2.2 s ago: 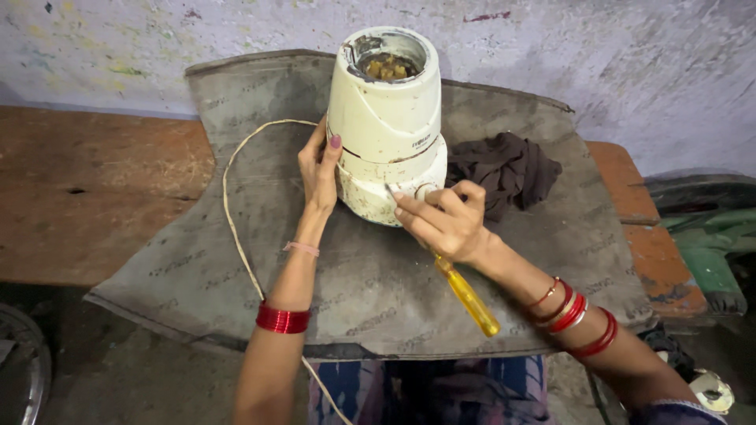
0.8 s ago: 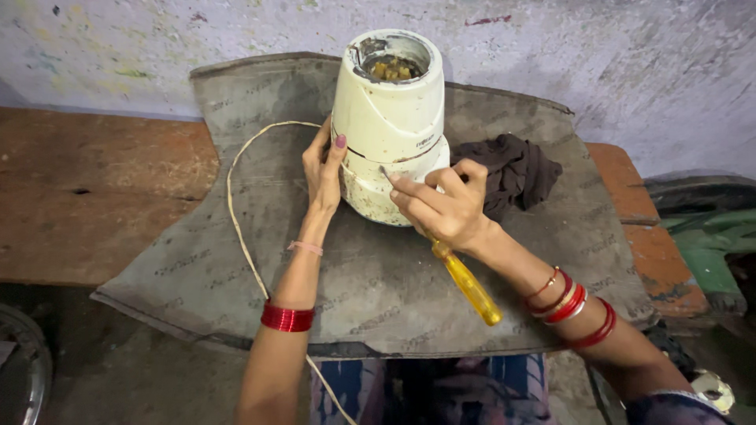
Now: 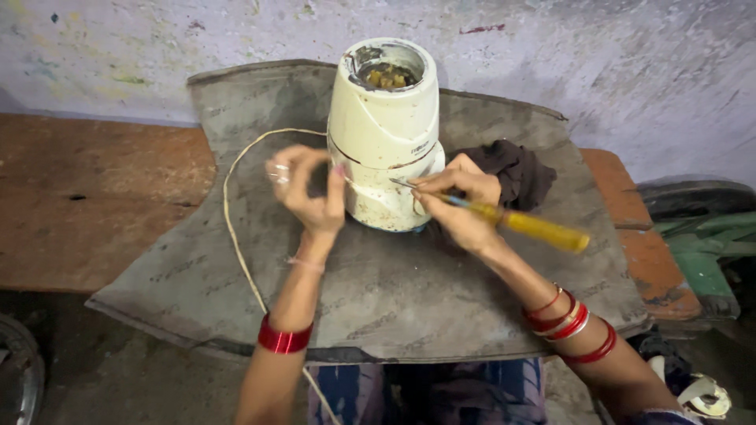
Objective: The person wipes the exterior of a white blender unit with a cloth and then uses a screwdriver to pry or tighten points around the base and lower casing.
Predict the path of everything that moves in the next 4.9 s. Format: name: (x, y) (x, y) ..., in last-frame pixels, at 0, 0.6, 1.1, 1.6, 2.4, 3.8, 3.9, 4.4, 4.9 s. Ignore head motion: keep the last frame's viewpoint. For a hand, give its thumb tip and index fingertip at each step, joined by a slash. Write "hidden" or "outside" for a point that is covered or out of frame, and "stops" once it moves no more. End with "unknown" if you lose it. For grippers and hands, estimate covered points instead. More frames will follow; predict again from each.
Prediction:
yellow-handled screwdriver: (502, 217) (506, 209) (495, 252) (438, 276) (447, 282) (506, 226) (508, 228) (506, 224) (512, 248)
left hand: (342, 165)/(325, 151) (404, 207)/(406, 205) (313, 140)/(308, 139) (337, 155)/(327, 131) (334, 153)/(326, 133) (338, 155)/(329, 132) (338, 155)/(330, 132) (340, 155)/(331, 132) (352, 161)/(327, 128)
right hand: (420, 197)/(421, 192) (424, 217)/(424, 204) (433, 190)/(440, 186) (406, 203)/(411, 202) (409, 210)/(414, 207) (451, 175)/(452, 171) (450, 177)/(452, 174) (451, 182)/(450, 177) (453, 205)/(453, 199)

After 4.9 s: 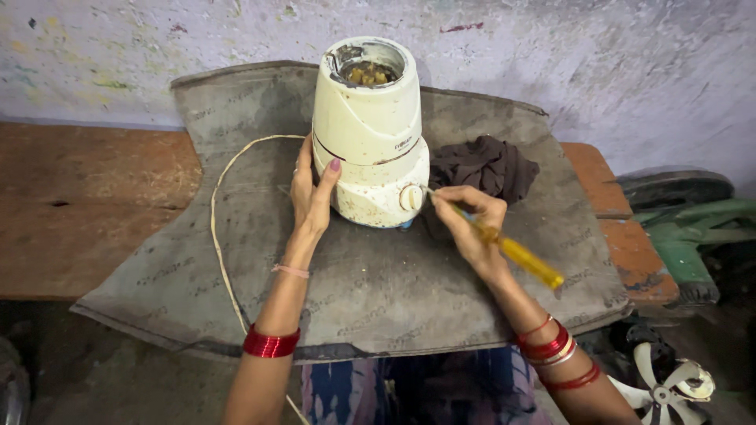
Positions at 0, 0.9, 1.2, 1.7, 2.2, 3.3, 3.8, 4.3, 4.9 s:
yellow-handled screwdriver: (497, 240) (503, 241) (501, 238) (496, 243) (497, 242) (501, 239) (494, 248) (489, 254) (485, 256)
right hand: (439, 201)/(439, 194) (439, 200)/(440, 198) (439, 200)/(439, 198) (439, 201)/(439, 199) (440, 201)/(439, 197) (442, 201)/(441, 198) (435, 216)/(434, 214) stops

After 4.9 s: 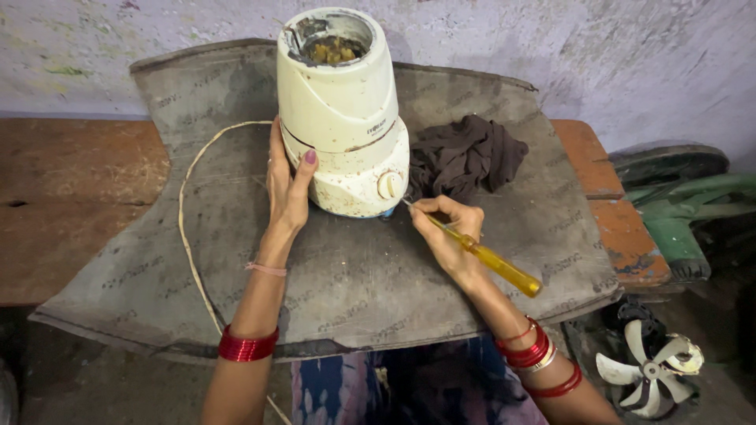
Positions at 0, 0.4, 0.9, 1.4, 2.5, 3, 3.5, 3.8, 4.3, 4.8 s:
yellow-handled screwdriver: (474, 247) (476, 240) (470, 255) (460, 263) (445, 273) (460, 257) (455, 259) (462, 257) (460, 260) (476, 243)
right hand: (418, 205)/(418, 201) (420, 203)/(419, 200) (412, 212)/(413, 206) (400, 222)/(405, 217) (393, 230)/(397, 224) (399, 227)/(400, 221) (393, 228)/(393, 222) (400, 222)/(402, 217) (398, 228)/(397, 221) (406, 217)/(404, 213)

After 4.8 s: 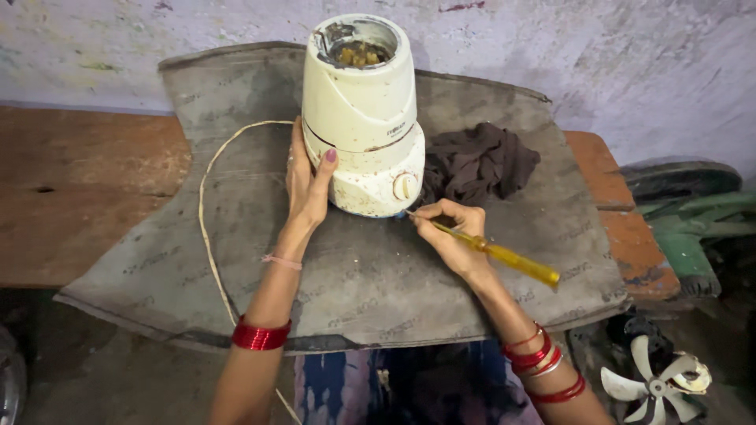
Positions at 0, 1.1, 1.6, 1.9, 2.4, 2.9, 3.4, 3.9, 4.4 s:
white blender base: (361, 118) (366, 116) (365, 119) (362, 123) (380, 123) (381, 116) (371, 124) (364, 124) (361, 122)
yellow-handled screwdriver: (484, 246) (479, 247) (476, 250) (490, 233) (536, 185) (514, 230) (450, 230) (508, 235) (464, 260)
left hand: (334, 150)/(299, 116) (299, 136)/(300, 112) (301, 106)/(325, 108) (284, 112)/(323, 111) (314, 154)/(320, 140) (295, 56)/(328, 49) (298, 75)/(339, 81) (319, 142)/(323, 91) (320, 133)/(284, 77)
right hand: (417, 218)/(415, 214) (409, 217)/(408, 214) (405, 219)/(393, 220) (421, 203)/(411, 213) (462, 169)/(452, 181) (474, 169)/(465, 164) (425, 169)/(423, 145) (469, 163)/(456, 151) (408, 204)/(409, 195)

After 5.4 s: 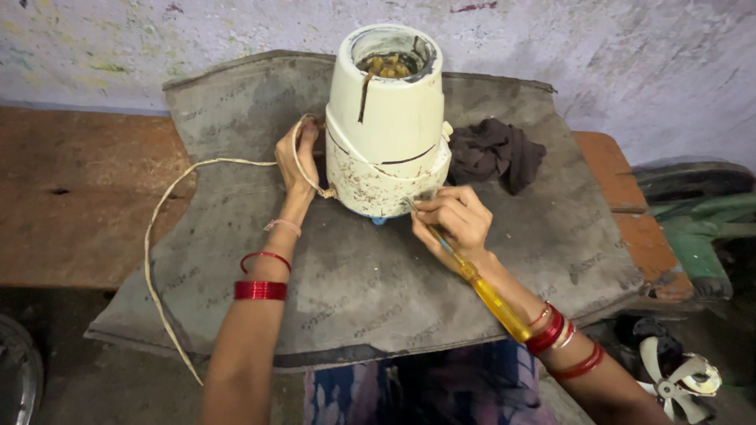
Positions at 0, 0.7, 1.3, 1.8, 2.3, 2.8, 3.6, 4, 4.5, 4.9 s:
yellow-handled screwdriver: (470, 274) (451, 280) (463, 277) (466, 271) (473, 273) (465, 275) (457, 281) (443, 287) (452, 273) (450, 279)

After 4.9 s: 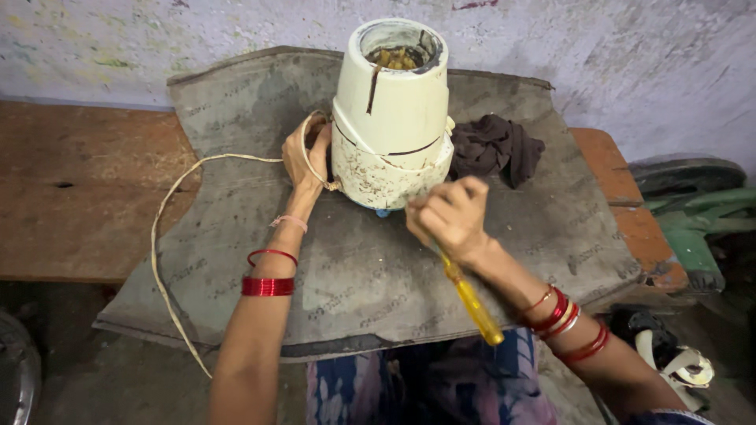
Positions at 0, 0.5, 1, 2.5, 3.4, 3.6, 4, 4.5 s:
yellow-handled screwdriver: (455, 275) (458, 275) (456, 267) (439, 280) stops
right hand: (412, 206)/(423, 216) (414, 206)/(424, 215) (411, 198)/(422, 206) (396, 214)/(404, 220) (390, 223)/(393, 226) (391, 224)/(394, 227) (391, 221)/(398, 228) (391, 216)/(401, 228)

